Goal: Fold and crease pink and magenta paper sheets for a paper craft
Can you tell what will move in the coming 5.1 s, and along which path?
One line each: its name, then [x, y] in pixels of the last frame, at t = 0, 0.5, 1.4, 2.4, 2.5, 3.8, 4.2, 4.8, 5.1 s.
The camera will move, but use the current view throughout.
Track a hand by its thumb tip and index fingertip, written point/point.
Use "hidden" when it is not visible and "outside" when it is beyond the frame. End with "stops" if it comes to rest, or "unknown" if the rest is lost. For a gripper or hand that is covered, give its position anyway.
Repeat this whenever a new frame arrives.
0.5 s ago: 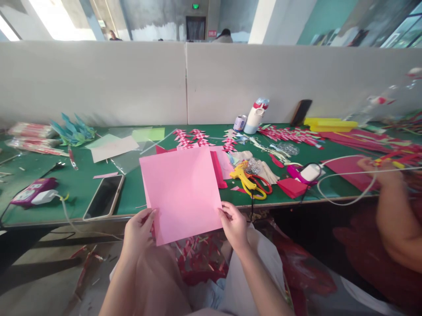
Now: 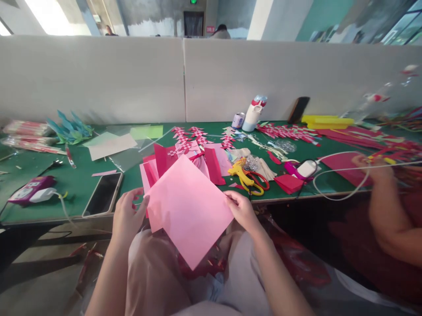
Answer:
light pink square paper sheet: [189, 209] [192, 227] [182, 179] [187, 177] [188, 178] [186, 176] stops
left hand: [148, 197]/[143, 190] [159, 203]/[156, 206] [176, 201]/[172, 202] [179, 220]/[182, 220] [178, 219]/[181, 218] [184, 217]/[187, 212] [188, 228]/[190, 210] [191, 221]/[185, 200] [190, 220]/[184, 200]
right hand: [226, 197]/[221, 196] [228, 196]/[222, 193] [195, 213]/[195, 206] [208, 194]/[205, 196] [208, 195]/[205, 196] [188, 202]/[189, 204] [188, 201]/[188, 203] [185, 198]/[191, 201] [184, 198]/[192, 201]

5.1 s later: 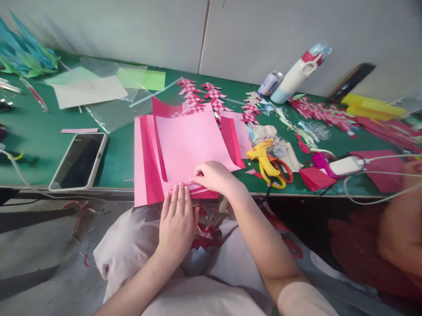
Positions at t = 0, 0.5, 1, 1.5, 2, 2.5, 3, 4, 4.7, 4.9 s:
left hand: [195, 208]/[190, 185] [191, 209]/[186, 187] [185, 211]/[185, 189] [188, 205]/[183, 187] [194, 209]/[190, 195] [188, 208]/[182, 190] [189, 208]/[182, 188] [188, 208]/[184, 187] [193, 208]/[191, 188] [195, 208]/[197, 188]
right hand: [188, 180]/[198, 184] [192, 181]/[200, 185] [192, 182]/[199, 186] [191, 182]/[198, 185] [192, 181]/[197, 185] [190, 183]/[193, 186] [201, 184]/[206, 187] [204, 182]/[212, 187] stops

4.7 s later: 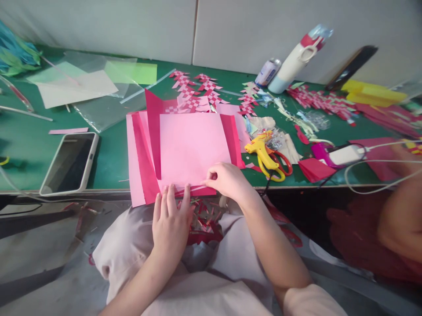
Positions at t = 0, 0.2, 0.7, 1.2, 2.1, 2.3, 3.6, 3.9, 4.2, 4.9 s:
left hand: [191, 206]/[188, 186] [193, 205]/[194, 186] [196, 211]/[191, 191] [189, 206]/[179, 188] [194, 204]/[190, 184] [195, 199]/[187, 179] [199, 194]/[194, 178] [200, 194]/[194, 177] [200, 195]/[195, 177] [204, 198]/[205, 177]
right hand: [202, 181]/[211, 184] [201, 180]/[211, 184] [203, 181]/[211, 184] [197, 181]/[203, 184] [196, 178]/[203, 181] [196, 173]/[202, 176] [209, 175]/[213, 177] [213, 172]/[215, 177] stops

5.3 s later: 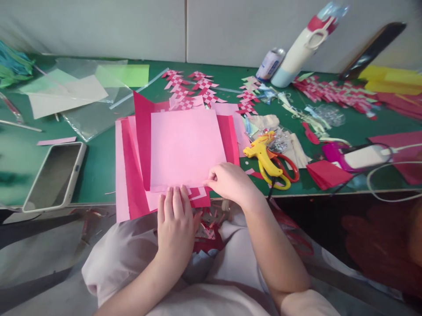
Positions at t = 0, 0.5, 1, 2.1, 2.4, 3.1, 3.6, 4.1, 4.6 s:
left hand: [196, 208]/[183, 187] [189, 208]/[179, 188] [197, 208]/[196, 188] [195, 206]/[199, 186] [197, 208]/[193, 187] [187, 208]/[181, 187] [185, 208]/[183, 187] [191, 208]/[194, 188] [194, 208]/[191, 189]
right hand: [205, 181]/[213, 187] [205, 182]/[213, 187] [216, 183]/[222, 186] [217, 181]/[223, 186] [218, 181]/[223, 186] [202, 183]/[210, 186] stops

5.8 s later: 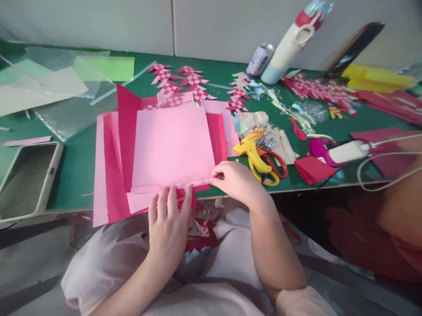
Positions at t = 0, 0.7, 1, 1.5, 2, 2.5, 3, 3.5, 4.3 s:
left hand: [186, 207]/[190, 187] [191, 206]/[198, 187] [192, 205]/[200, 186] [198, 204]/[203, 186] [197, 204]/[207, 185] [200, 203]/[207, 185] [200, 203]/[210, 184] [200, 200]/[218, 182] [193, 209]/[194, 188]
right hand: [207, 180]/[214, 183] [209, 179]/[216, 184] [208, 177]/[218, 183] [211, 179]/[217, 183] [217, 175]/[222, 181] [216, 177]/[221, 182] [216, 178]/[221, 183] [228, 176]/[224, 179] [209, 201]/[200, 184]

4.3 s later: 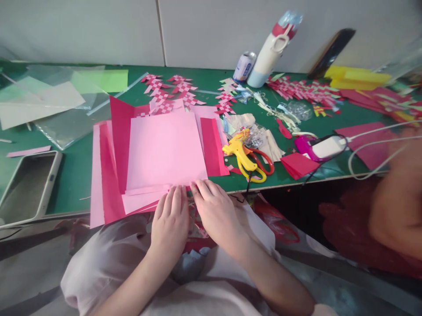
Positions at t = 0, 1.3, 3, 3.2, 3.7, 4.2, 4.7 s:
light pink square paper sheet: [166, 151] [165, 152] hidden [130, 305] [176, 216] [167, 210] [170, 210]
left hand: [185, 207]/[185, 188] [132, 212]/[137, 195] unknown

